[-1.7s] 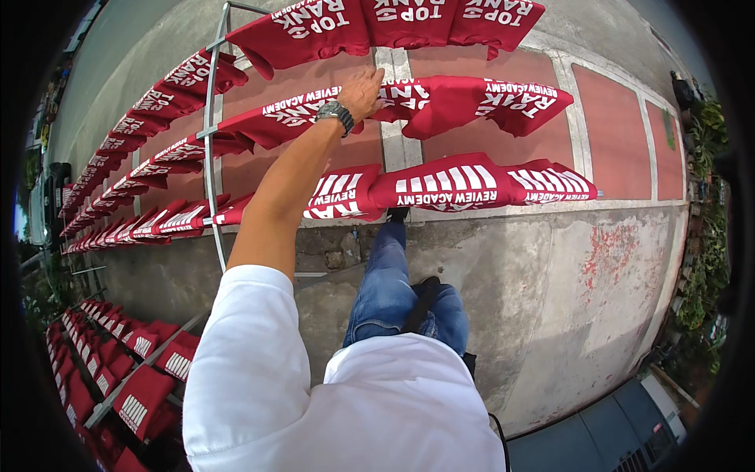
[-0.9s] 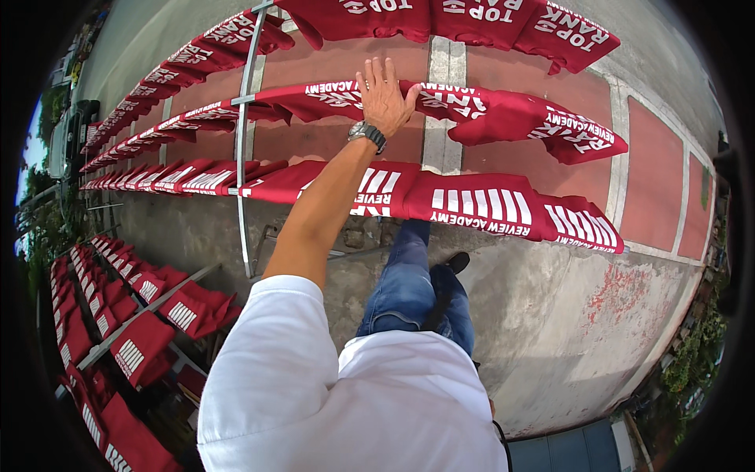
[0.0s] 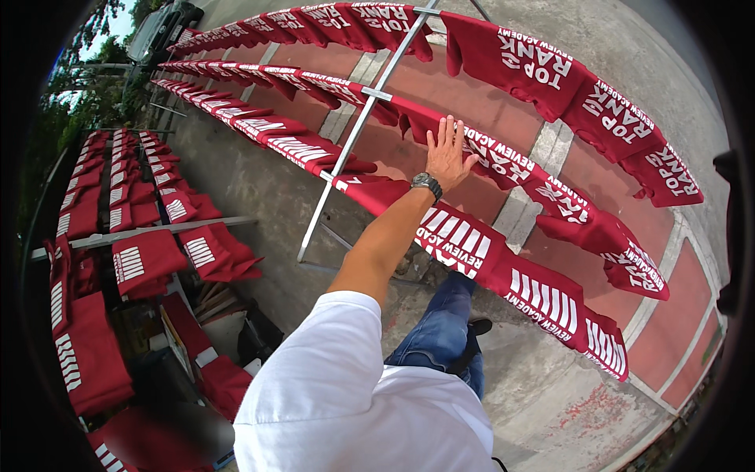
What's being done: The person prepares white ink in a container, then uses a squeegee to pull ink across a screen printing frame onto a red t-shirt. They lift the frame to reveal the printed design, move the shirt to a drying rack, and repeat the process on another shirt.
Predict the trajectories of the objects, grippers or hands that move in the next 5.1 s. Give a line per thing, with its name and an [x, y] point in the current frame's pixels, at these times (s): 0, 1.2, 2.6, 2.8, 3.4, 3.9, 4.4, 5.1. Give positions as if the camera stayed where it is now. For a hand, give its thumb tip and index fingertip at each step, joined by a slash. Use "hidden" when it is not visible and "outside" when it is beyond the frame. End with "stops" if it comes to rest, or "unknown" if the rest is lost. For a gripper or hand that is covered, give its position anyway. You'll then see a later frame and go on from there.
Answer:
left hand: [478, 155]/[460, 121] [387, 317]/[382, 309] [289, 365]/[299, 367] [304, 364]/[316, 367] [288, 347]/[301, 350] [286, 337]/[300, 340] [261, 330]/[271, 335] [248, 277]/[254, 285]
right hand: [488, 406]/[488, 407] [504, 380]/[507, 377] [419, 340]/[427, 337] [414, 338]/[424, 334] [404, 345]/[420, 339] [422, 351]/[432, 351] [315, 317]/[330, 317] [291, 139]/[310, 112]

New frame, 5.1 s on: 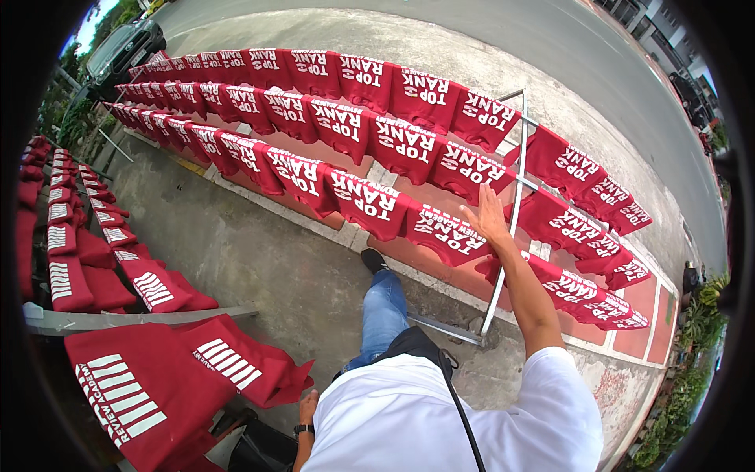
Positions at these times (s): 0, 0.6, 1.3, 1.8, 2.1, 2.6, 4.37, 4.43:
left hand: [315, 389]/[318, 397] [276, 352]/[280, 365] [278, 336]/[284, 347] [294, 354]/[302, 365] [310, 364]/[318, 374] [332, 365]/[342, 371] [411, 451]/[417, 446] [402, 465]/[409, 461]
right hand: [461, 209]/[484, 186] [470, 185]/[491, 166] [414, 162]/[430, 137] [346, 144]/[357, 113] [346, 148]/[351, 117] [314, 170]/[308, 150] [330, 358]/[340, 351] [341, 364]/[350, 357]

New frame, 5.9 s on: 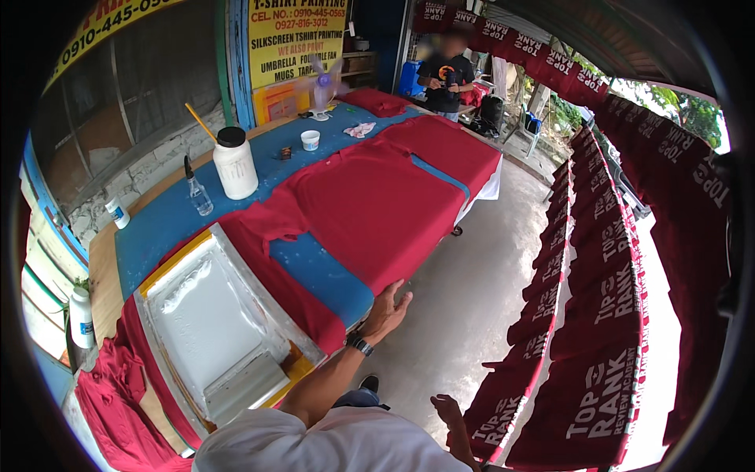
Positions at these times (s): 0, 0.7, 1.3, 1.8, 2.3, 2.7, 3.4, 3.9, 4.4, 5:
left hand: [408, 294]/[397, 279] [376, 250]/[358, 236] [342, 232]/[319, 225] [313, 202]/[289, 198] [301, 193]/[283, 187] [297, 194]/[280, 189] [288, 194]/[273, 188] [282, 198]/[273, 197] stops
right hand: [428, 398]/[435, 395] [483, 295]/[485, 295] [411, 231]/[405, 212] [367, 186]/[367, 171] [355, 165]/[357, 153] [353, 164]/[356, 152] [425, 206]/[433, 193] [533, 141]/[552, 124] [518, 110]/[515, 93] [542, 98]/[546, 99]

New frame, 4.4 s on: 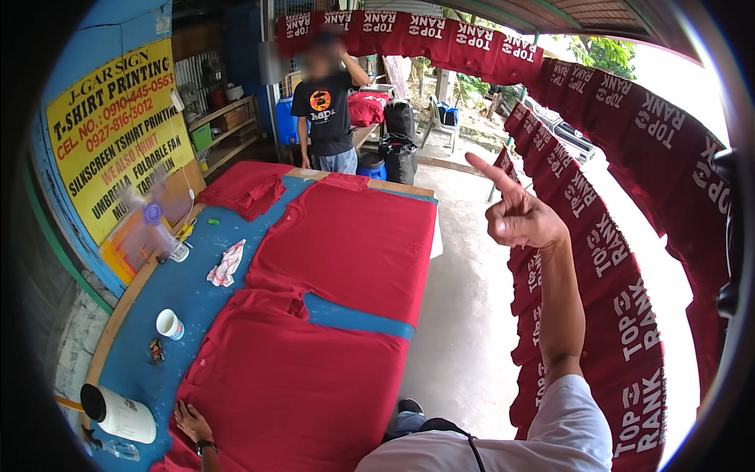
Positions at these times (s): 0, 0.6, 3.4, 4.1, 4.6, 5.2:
left hand: [187, 406]/[179, 403] [187, 405]/[180, 402] [355, 438]/[325, 439] [338, 448]/[306, 451] [215, 401]/[187, 412] [285, 432]/[250, 442]
right hand: [495, 227]/[467, 158] [501, 124]/[505, 120] unknown

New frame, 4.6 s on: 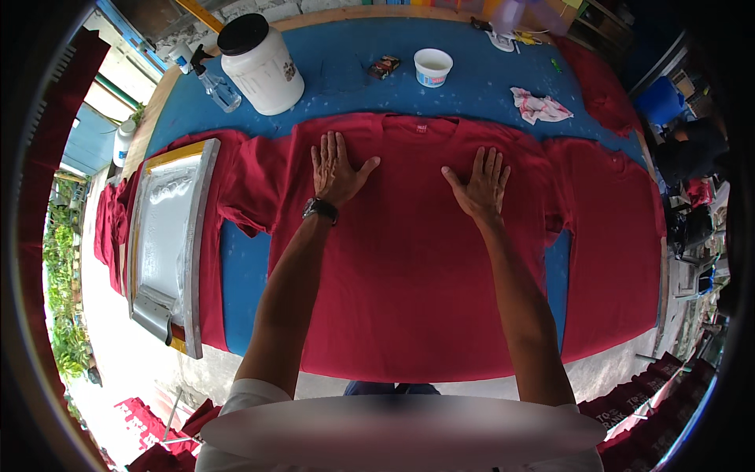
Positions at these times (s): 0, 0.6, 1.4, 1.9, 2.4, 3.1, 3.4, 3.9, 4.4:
left hand: [378, 162]/[336, 133] [388, 264]/[350, 227] [327, 383]/[303, 359] [256, 409]/[259, 400] [170, 353]/[169, 343] [172, 348]/[177, 347] [189, 392]/[198, 393] [188, 400]/[205, 400] [196, 419]/[213, 424]
right hand: [443, 171]/[484, 149] [424, 272]/[473, 240] [525, 323]/[559, 317] [368, 387]/[403, 379] [225, 368]/[237, 330] [206, 370]/[242, 364] [214, 392]/[259, 406] [197, 395]/[227, 411] [151, 432]/[150, 436]

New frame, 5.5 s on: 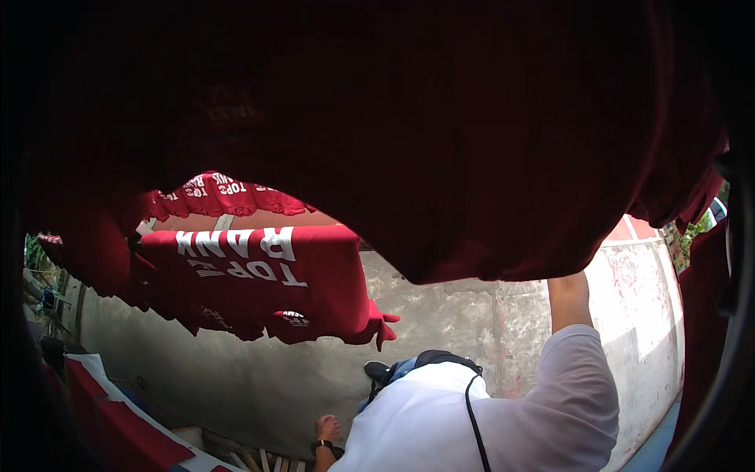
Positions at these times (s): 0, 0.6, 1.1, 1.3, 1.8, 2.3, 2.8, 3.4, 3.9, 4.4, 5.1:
left hand: [334, 414]/[335, 414] [374, 400]/[369, 404] [402, 362]/[401, 378] [382, 286]/[382, 302] [302, 239]/[301, 249] [256, 262]/[259, 276] [200, 275]/[204, 285] [140, 268]/[142, 275] [125, 265]/[126, 269] [114, 258]/[117, 263] [93, 241]/[95, 244]
right hand: [523, 235]/[531, 219] [517, 241]/[525, 229] [494, 213]/[495, 206] [466, 179]/[466, 170] [340, 146]/[345, 127] [284, 159]/[289, 143] [221, 164]/[226, 151] [186, 172]/[194, 161] [150, 174]/[157, 164] [130, 185]/[134, 175] [104, 188]/[106, 185]

